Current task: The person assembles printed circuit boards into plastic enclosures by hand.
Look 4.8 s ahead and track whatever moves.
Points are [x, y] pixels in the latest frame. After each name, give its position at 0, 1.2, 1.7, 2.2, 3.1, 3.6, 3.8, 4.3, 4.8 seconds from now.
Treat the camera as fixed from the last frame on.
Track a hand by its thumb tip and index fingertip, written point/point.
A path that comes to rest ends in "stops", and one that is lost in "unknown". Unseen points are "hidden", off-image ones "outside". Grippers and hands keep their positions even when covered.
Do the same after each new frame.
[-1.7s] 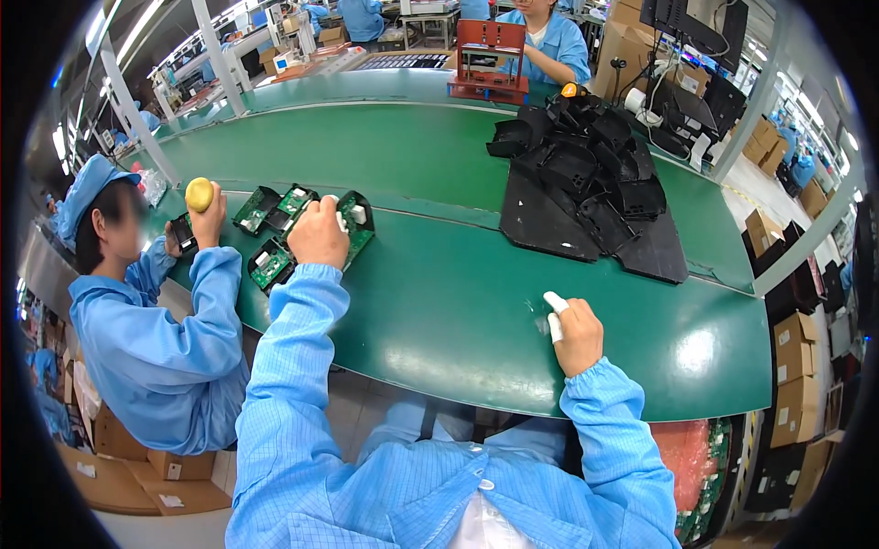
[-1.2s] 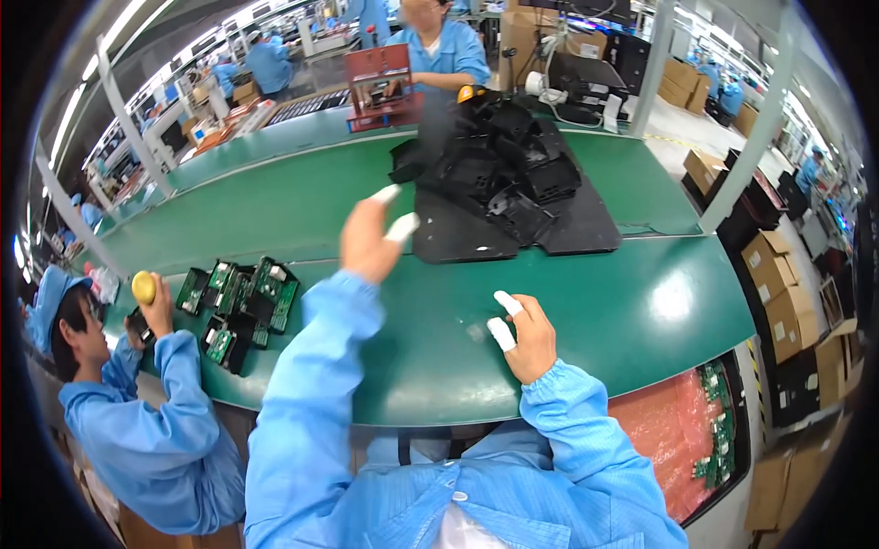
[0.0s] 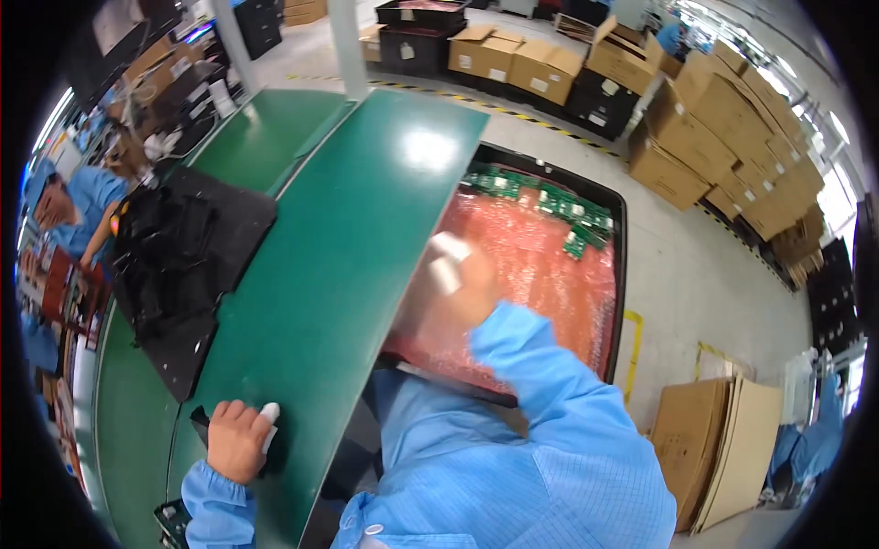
black plastic enclosure: [227, 432] [228, 419] [226, 416] [206, 405] [191, 405] [179, 395] [166, 397] [192, 372] [209, 387]
green circuit board: hidden [483, 243] [473, 233] [267, 281] [186, 379] [186, 387] [172, 389] [199, 363] [210, 373]
left hand: [268, 434]/[271, 413] [252, 438]/[195, 387] [251, 438]/[195, 383] [230, 428]/[168, 375] [230, 424]/[154, 389] [188, 418]/[157, 404] [180, 424]/[153, 418] [190, 405]/[166, 395] [220, 406]/[214, 407]
right hand: [453, 262]/[456, 241] [567, 179]/[572, 172] [461, 243]/[467, 240] [278, 282]/[277, 271] [183, 373]/[179, 367] [205, 416]/[183, 409] [194, 411]/[160, 359] [202, 351]/[201, 338] [212, 359]/[220, 358]

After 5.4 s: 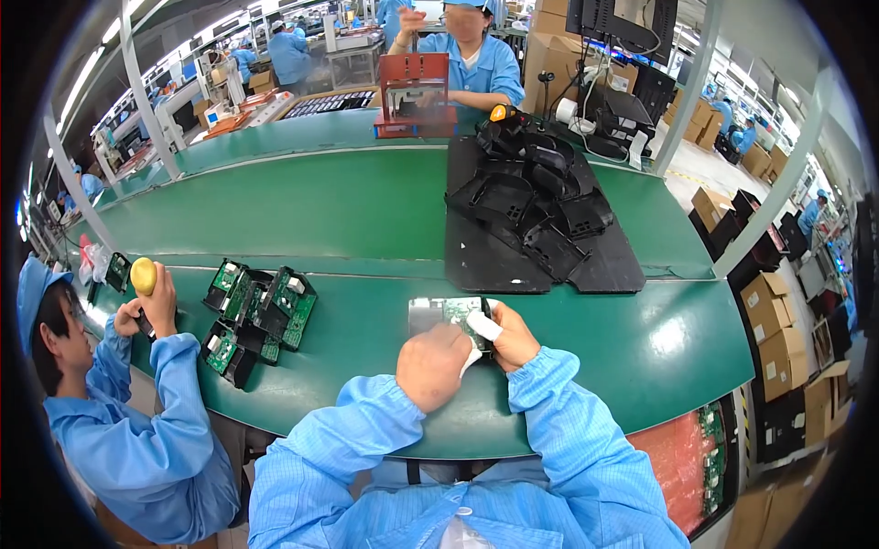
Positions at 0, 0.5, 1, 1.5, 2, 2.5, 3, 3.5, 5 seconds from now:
black plastic enclosure: [442, 321] [451, 315] [448, 316] [442, 316] [438, 306] [430, 300] [425, 295] [350, 311] [301, 314]
green circuit board: [463, 317] [461, 323] [459, 322] [454, 318] [448, 293] [438, 283] [432, 278] [365, 281] [312, 312]
left hand: [462, 358]/[462, 351] [444, 305]/[427, 274] [448, 309]/[434, 290] [442, 307]/[427, 291] [425, 291]/[415, 281] [411, 285]/[404, 283] [409, 284]/[402, 279] [357, 285]/[398, 273] [579, 300]/[590, 283]
right hand: [470, 315]/[468, 301] [462, 319]/[476, 292] [463, 318]/[478, 286] [467, 322]/[474, 289] [452, 326]/[471, 292] [447, 335]/[460, 307] [447, 335]/[455, 314] [495, 331]/[493, 303] [688, 412]/[687, 412]

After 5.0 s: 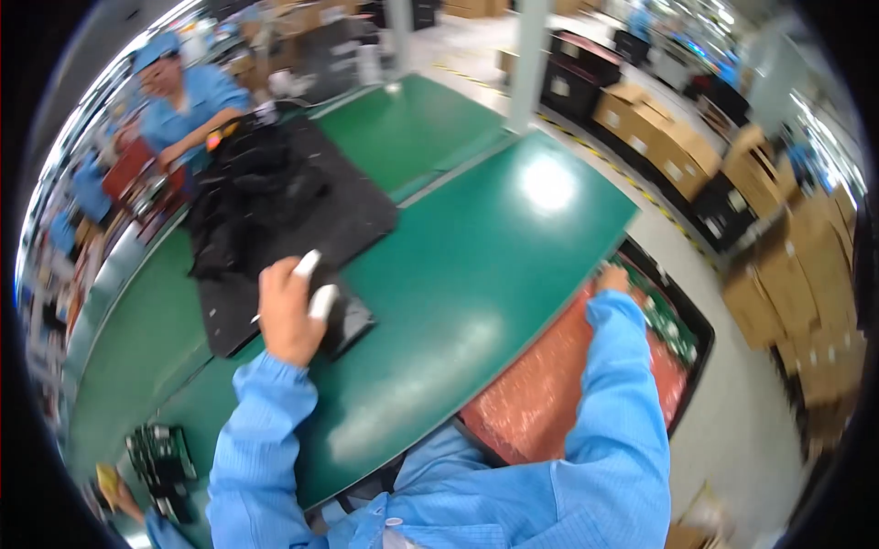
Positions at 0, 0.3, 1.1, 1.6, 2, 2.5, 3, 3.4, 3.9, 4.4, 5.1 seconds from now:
black plastic enclosure: [338, 316] [337, 294] [270, 361] [249, 405] [262, 400] [254, 392] [194, 374] [197, 376] [227, 386] [221, 391] [229, 390]
green circuit board: hidden [617, 268] [359, 338] [320, 356] [311, 356] [286, 354] [241, 355] [229, 351] [252, 358] [249, 364] [250, 374]
left hand: [325, 294]/[319, 271] [326, 284]/[322, 272] [291, 410]/[238, 306] [277, 474]/[234, 348] [310, 463]/[228, 346] [306, 433]/[213, 347] [203, 406]/[163, 372] [190, 410]/[162, 381] [253, 410]/[241, 408] [252, 418]/[239, 414] [222, 385]/[203, 372]
right hand: [598, 270]/[597, 269] [612, 268]/[615, 261] [354, 363]/[349, 348] [304, 383]/[301, 369] [295, 377]/[288, 360] [271, 373]/[267, 350] [244, 411]/[235, 351] [228, 379]/[222, 332] [238, 362]/[240, 348] [237, 376]/[235, 351] [231, 387]/[221, 349]

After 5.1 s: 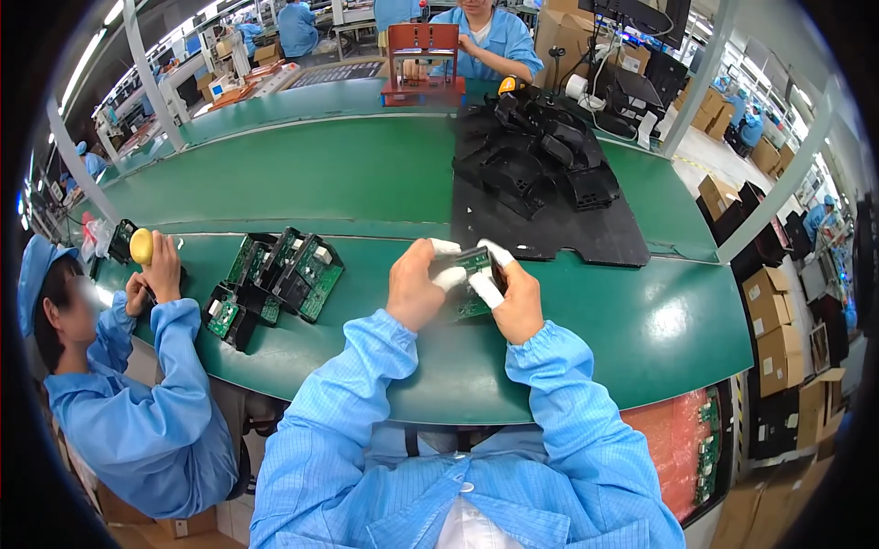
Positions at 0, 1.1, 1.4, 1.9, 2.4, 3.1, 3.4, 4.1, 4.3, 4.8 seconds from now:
black plastic enclosure: [460, 279] [308, 280] stops
green circuit board: [471, 281] [316, 278] stops
black plastic enclosure: hidden hidden hidden [480, 156] [498, 269] [490, 286] [483, 293] [467, 270] stops
green circuit board: hidden hidden hidden [714, 415] hidden hidden hidden [495, 235] [499, 251] [498, 263]
left hand: [457, 270]/[449, 247] [296, 270]/[291, 246] [431, 197]/[403, 166] [474, 164]/[464, 141] [501, 309]/[498, 232] [484, 330]/[496, 245] [481, 330]/[486, 245] [487, 313]/[465, 228] [486, 316]/[455, 217] [479, 308]/[455, 217]
right hand: [474, 279]/[490, 246] [506, 330]/[500, 319] [510, 332]/[514, 316] [697, 399]/[703, 395] [591, 277]/[592, 269] [657, 315]/[663, 310] [751, 365]/[753, 361] [503, 251]/[502, 235] [505, 255]/[517, 228] [506, 261]/[514, 234]

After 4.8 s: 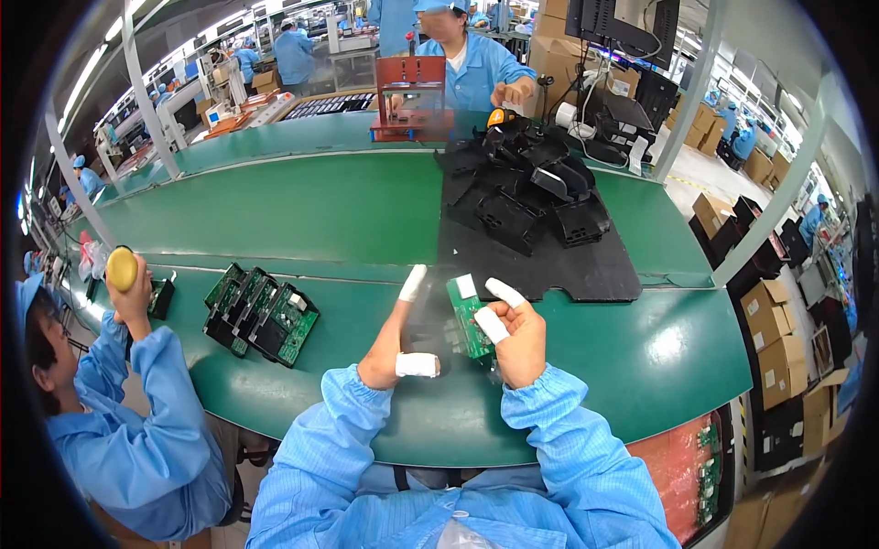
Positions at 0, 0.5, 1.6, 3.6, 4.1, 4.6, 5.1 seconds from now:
black plastic enclosure: [430, 323] [438, 327] [447, 329] [442, 323] [447, 324] [429, 305] [422, 301]
green circuit board: [470, 316] [474, 314] [469, 322] [467, 321] [455, 320] [435, 289] [425, 284]
left hand: [441, 370]/[425, 270] [455, 385]/[427, 273] [449, 387]/[436, 279] [462, 358]/[454, 355] [445, 322]/[430, 286] [412, 287]/[404, 274] [404, 289]/[396, 278]
right hand: [477, 315]/[488, 285] [483, 310]/[493, 283] [476, 313]/[483, 285] [472, 315]/[461, 302] [457, 326]/[470, 298] [437, 343]/[453, 301] [441, 339]/[441, 307]

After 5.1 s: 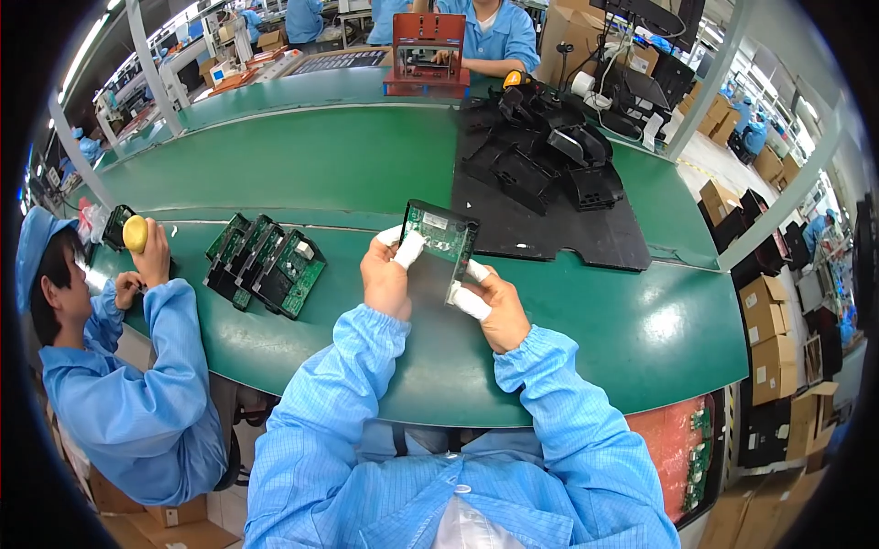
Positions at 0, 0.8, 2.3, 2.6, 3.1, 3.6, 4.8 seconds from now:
black plastic enclosure: [435, 251] [326, 271] [304, 286] stops
green circuit board: [439, 233] [335, 272] [317, 285] stops
black plastic enclosure: hidden hidden [491, 224] [478, 291] [488, 310] [469, 267] [480, 263]
green circuit board: hidden hidden [695, 470] [720, 409] [555, 236] [522, 264] [501, 264]
left hand: [416, 239]/[407, 227] [317, 265]/[308, 247] [462, 193]/[472, 181] [476, 328]/[499, 293] [477, 353]/[497, 270] [478, 303]/[486, 254] [486, 296]/[471, 217]
right hand: [453, 292]/[454, 259] [533, 308]/[531, 289] [689, 465]/[691, 466] [725, 416]/[727, 408] [566, 246]/[563, 233] [525, 276]/[529, 256] [496, 283]/[509, 252]

